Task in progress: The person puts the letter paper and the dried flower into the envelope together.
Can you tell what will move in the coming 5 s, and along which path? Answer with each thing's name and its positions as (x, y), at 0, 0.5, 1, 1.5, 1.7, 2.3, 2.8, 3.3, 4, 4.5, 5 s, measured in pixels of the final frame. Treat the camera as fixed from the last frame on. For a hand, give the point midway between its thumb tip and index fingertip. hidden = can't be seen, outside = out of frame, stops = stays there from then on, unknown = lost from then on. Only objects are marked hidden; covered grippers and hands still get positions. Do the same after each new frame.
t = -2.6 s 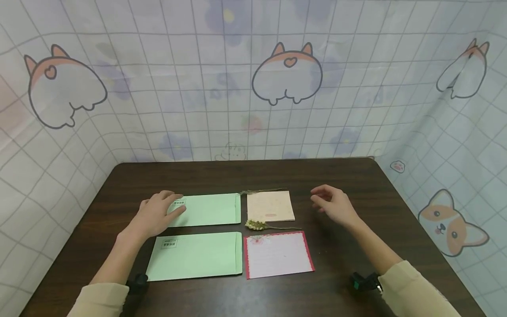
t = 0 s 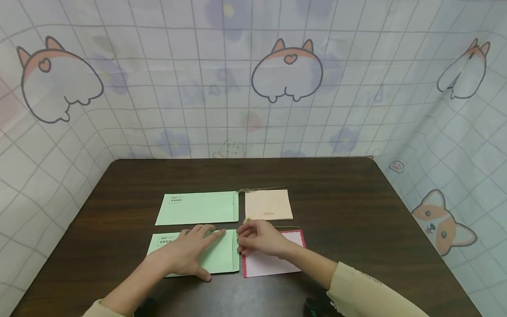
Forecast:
light green envelope: (195, 253) (195, 251) (195, 251) (195, 251) (195, 250) (195, 250) (195, 250) (193, 246) stops
red-bordered letter paper: (275, 254) (275, 254) (275, 254) (275, 254) (275, 254) (275, 254) (275, 254) (277, 253) (276, 245) (275, 245) (276, 241)
yellow dried flower: (249, 219) (249, 219) (249, 219) (249, 219) (249, 219) (249, 219) (249, 219) (249, 219) (263, 224) (258, 221) (258, 221)
left hand: (221, 249) (222, 247) (219, 248) (215, 248) (215, 248) (215, 248) (214, 248) (213, 243) stops
right hand: (237, 235) (234, 238) (232, 238) (235, 238) (242, 235) (278, 225) (295, 226) (295, 232) (295, 225) (296, 222) (297, 219)

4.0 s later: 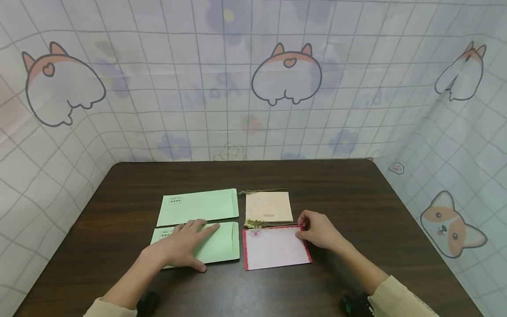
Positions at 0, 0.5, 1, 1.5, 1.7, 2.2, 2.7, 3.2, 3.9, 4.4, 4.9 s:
red-bordered letter paper: (276, 247) (276, 247) (277, 243) (272, 239) (272, 236) (266, 241) (261, 243) (255, 243) (250, 244) (243, 244) (239, 244)
yellow dried flower: (264, 225) (253, 224) stops
right hand: (296, 227) (297, 224) (298, 220) (294, 218) (295, 216) (290, 221) (285, 222) (279, 224) (275, 223) (269, 224) (262, 227)

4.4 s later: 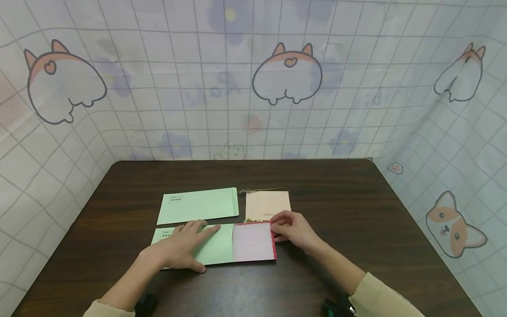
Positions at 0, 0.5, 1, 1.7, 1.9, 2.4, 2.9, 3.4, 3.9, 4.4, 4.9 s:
right hand: (269, 223) (261, 225) (253, 226) (245, 229) (243, 229) (241, 227) (240, 229) (258, 230) (282, 224) (293, 223) (293, 227)

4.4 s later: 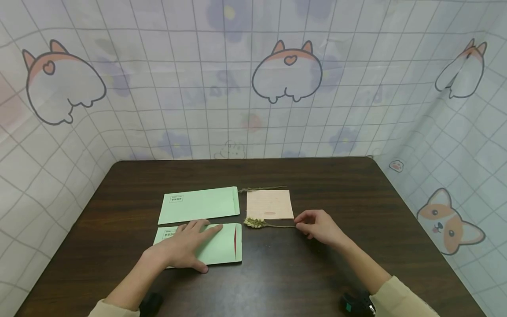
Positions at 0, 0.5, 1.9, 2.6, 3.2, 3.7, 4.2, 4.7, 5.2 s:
yellow dried flower: (263, 225) (263, 225) (259, 226) (255, 237) (252, 242) (251, 242) (248, 236) (242, 235) (239, 240)
right hand: (294, 222) (294, 225) (292, 227) (288, 233) (284, 233) (283, 234) (280, 231) (268, 234) (258, 236)

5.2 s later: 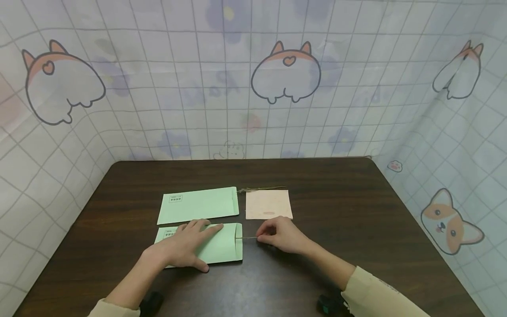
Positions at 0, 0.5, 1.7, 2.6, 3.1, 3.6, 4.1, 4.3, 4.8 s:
right hand: (257, 236) (250, 237) (238, 239) (239, 238) (246, 221) (242, 199) (239, 197) (238, 197) (234, 197)

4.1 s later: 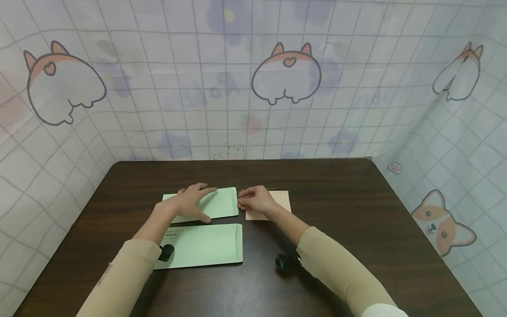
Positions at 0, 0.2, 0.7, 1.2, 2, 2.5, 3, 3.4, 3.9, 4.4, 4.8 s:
right hand: (239, 198) (238, 197) (233, 198) (232, 198) (232, 195) (246, 189) (267, 192) (278, 191) (284, 193) stops

